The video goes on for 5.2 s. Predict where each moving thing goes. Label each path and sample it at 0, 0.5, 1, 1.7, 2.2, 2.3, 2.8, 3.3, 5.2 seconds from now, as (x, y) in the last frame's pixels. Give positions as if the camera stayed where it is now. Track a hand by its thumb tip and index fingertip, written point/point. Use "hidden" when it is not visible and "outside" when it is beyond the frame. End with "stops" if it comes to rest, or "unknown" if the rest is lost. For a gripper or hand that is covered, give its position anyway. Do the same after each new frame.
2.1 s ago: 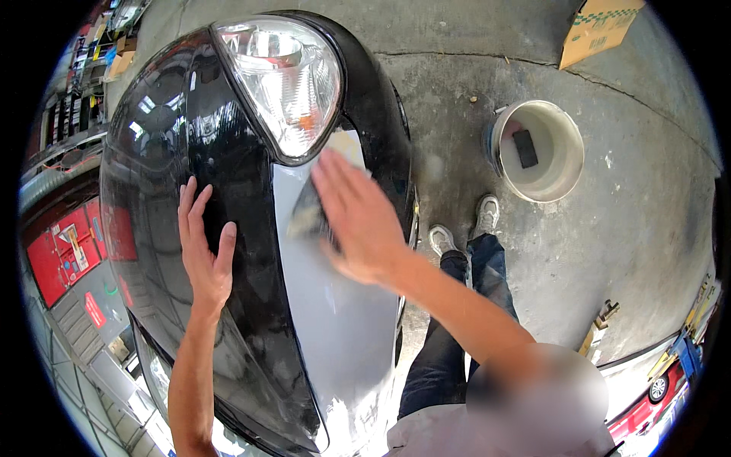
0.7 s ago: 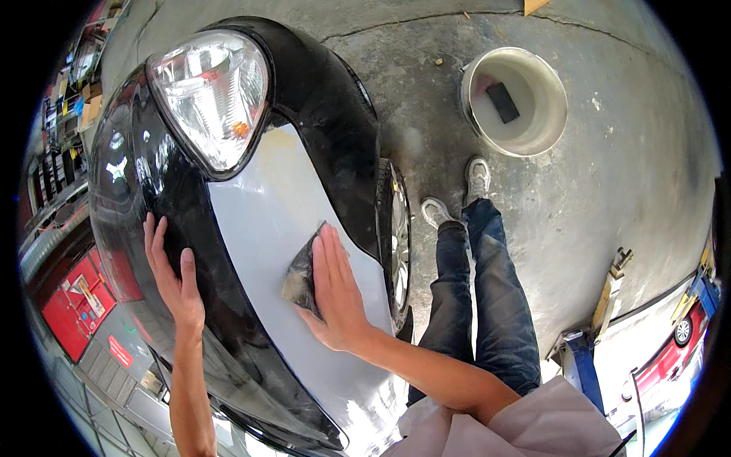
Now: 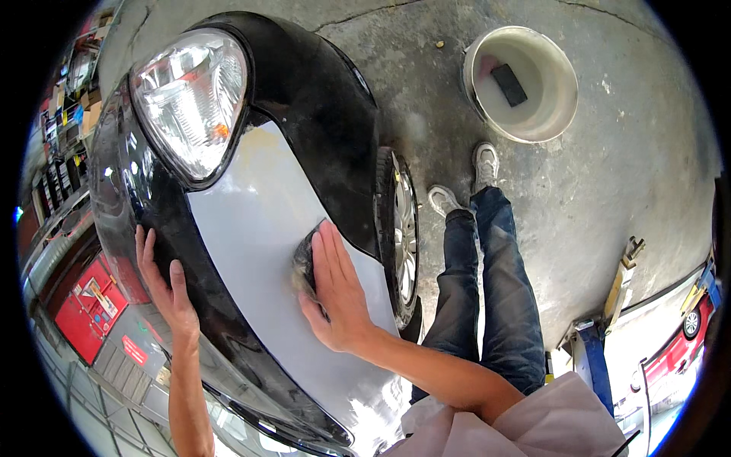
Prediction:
dark sandpaper-wrapped sanding block: (312, 263) (269, 220) (263, 173) (274, 244) (254, 181) (265, 248) (251, 265) (234, 247) (348, 300)
right hand: (295, 295)/(317, 226) (254, 245)/(282, 176) (250, 214)/(277, 150) (260, 278)/(288, 198) (264, 242)/(252, 167) (270, 258)/(252, 188) (281, 304)/(229, 236) (255, 280)/(207, 215) (344, 323)/(348, 264)

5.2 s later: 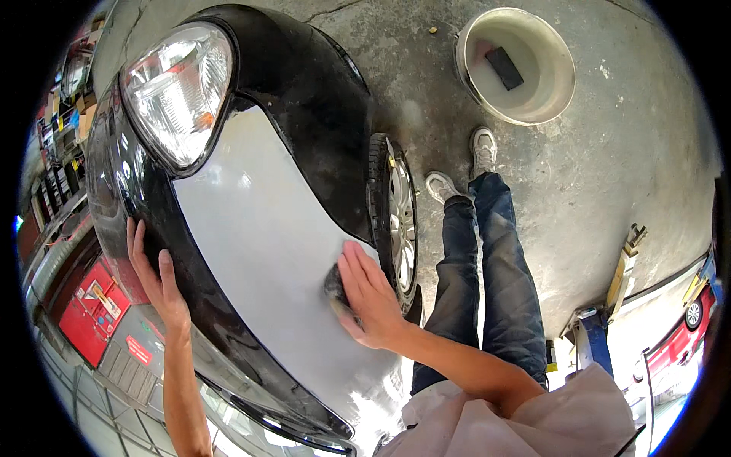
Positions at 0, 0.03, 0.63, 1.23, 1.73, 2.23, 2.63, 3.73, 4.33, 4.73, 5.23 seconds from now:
dark sandpaper-wrapped sanding block: (340, 288) (336, 282) (333, 272) (344, 358) (516, 191) (510, 144) (482, 117) outside outside (153, 79) (216, 18)
left hand: (158, 250)/(139, 222) (158, 251)/(139, 223) (158, 251)/(138, 222) (169, 254)/(148, 229) (275, 302)/(227, 291) (301, 299)/(252, 287) (308, 297)/(252, 283) (258, 322)/(236, 354) (285, 248)/(269, 298) (296, 225)/(278, 274) (295, 222)/(259, 244)
right hand: (338, 313)/(339, 251) (339, 312)/(339, 250) (337, 310)/(331, 245) (351, 375)/(327, 331) (511, 214)/(509, 219) (508, 147)/(516, 156) (479, 126)/(485, 126) outside outside (125, 72)/(137, 100) (196, 24)/(181, 28)

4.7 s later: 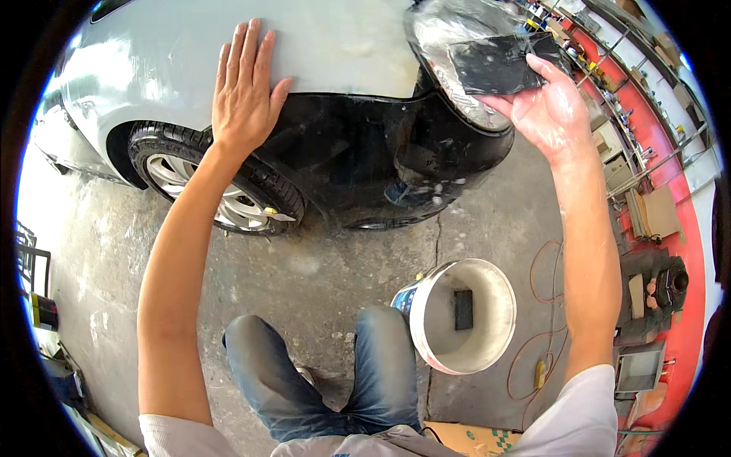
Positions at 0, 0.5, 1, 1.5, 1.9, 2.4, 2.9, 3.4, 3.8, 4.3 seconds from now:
dark sandpaper-wrapped sanding block: (503, 64) (505, 140) (421, 85) (364, 86) (330, 80) (324, 83) (421, 96) (446, 119) (416, 95) (412, 100)
left hand: (290, 74)/(272, 27) (294, 74)/(311, 28) (266, 97)/(266, 41) (251, 228)/(229, 205) (268, 260)/(251, 237) (262, 258)/(244, 236) (259, 256)/(242, 238) (266, 254)/(252, 234) (264, 258)/(251, 238) (261, 267)/(249, 244)
right hand: (528, 53)/(497, 45) (513, 122)/(518, 115) (400, 92)/(412, 73) (355, 89)/(356, 78) (333, 86)/(324, 73) (318, 88)/(317, 79) (392, 95)/(411, 90) (430, 123)/(437, 100) (402, 98)/(406, 89) (405, 99)/(402, 92)

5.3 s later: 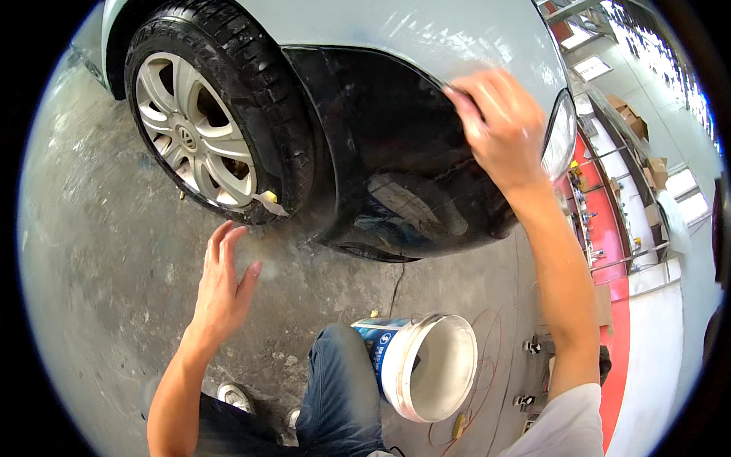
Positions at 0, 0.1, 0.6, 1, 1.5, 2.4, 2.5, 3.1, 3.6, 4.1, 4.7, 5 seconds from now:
dark sandpaper-wrapped sanding block: (466, 97) (462, 94) (431, 69) (451, 81) (404, 54) (393, 50) (423, 62) (317, 43) (316, 40) (285, 22) (422, 372) (442, 334)
left hand: (250, 264)/(242, 229) (246, 265)/(236, 227) (261, 266)/(254, 229) (250, 262)/(236, 226) (256, 269)/(244, 229) (252, 258)/(241, 220) (246, 260)/(235, 223) (244, 249)/(226, 212) (227, 254)/(210, 216) (240, 248)/(224, 211) (387, 150)/(426, 87) (295, 116)/(334, 53)
right hand: (452, 96)/(461, 94) (447, 90)/(458, 88) (416, 72)/(434, 70) (434, 81)/(447, 76) (401, 59)/(413, 55) (390, 57)/(408, 54) (410, 67)/(426, 62) (329, 41)/(337, 37) (308, 42)/(317, 36) (296, 32)/(300, 23) (406, 355)/(405, 346) (363, 359)/(358, 356)

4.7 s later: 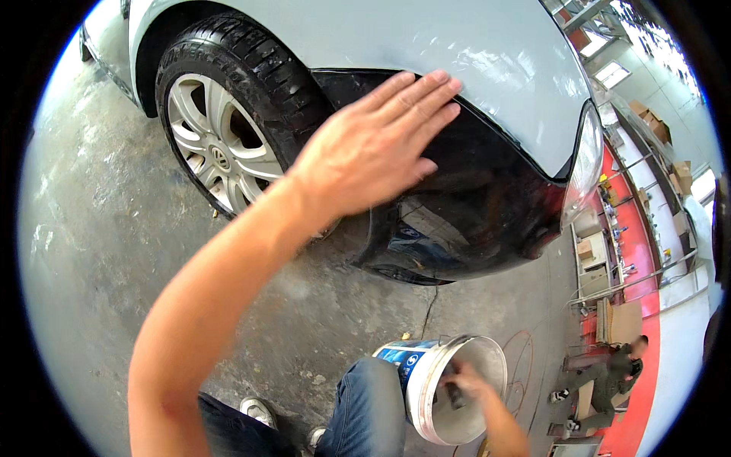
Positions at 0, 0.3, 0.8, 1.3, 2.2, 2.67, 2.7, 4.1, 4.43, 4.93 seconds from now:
dark sandpaper-wrapped sanding block: (455, 393) (478, 355) (533, 218) (554, 194) (518, 86) (504, 100) (503, 100) (454, 60) (306, 180) (296, 230)
left hand: (427, 169)/(463, 105) (335, 136)/(371, 73) (378, 101)/(372, 74) (407, 69)/(414, 17) (305, 279)/(295, 244) (301, 278)/(290, 239) (300, 277)/(290, 239) (278, 263)/(265, 223) (304, 261)/(286, 221) (324, 271)/(279, 219)
right hand: (440, 376)/(439, 367) (397, 378)/(392, 376) (535, 225)/(534, 228) (546, 148)/(530, 159) (501, 90)/(509, 66) (486, 99)/(492, 87) (486, 100)/(492, 88) (439, 66)/(442, 50) (297, 172)/(302, 159) (286, 207)/(287, 198)

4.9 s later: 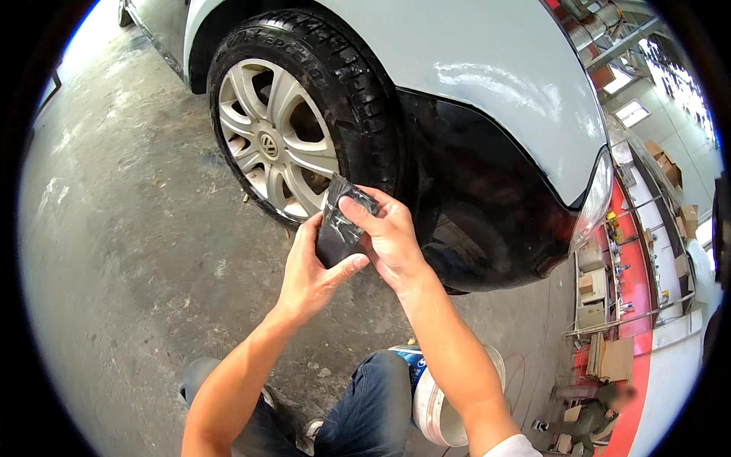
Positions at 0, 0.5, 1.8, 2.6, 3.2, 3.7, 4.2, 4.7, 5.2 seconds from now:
dark sandpaper-wrapped sanding block: (345, 223) (354, 225) (498, 113) (454, 104) (454, 98) (427, 92) (430, 93) (491, 112) (515, 131)
left hand: (367, 262)/(323, 212) (358, 250)/(342, 235) (324, 232)/(317, 219) (317, 249)/(309, 223) (310, 251)/(298, 221) (318, 253)/(305, 223) (308, 256)/(295, 223) (313, 259)/(302, 225) (310, 262)/(304, 230)
right hand: (344, 201)/(340, 194) (361, 207)/(355, 197) (483, 111)/(490, 104) (463, 99)/(462, 94) (457, 99)/(463, 95) (429, 85)/(433, 88) (431, 87)/(435, 89) (489, 106)/(496, 108) (509, 137)/(519, 135)

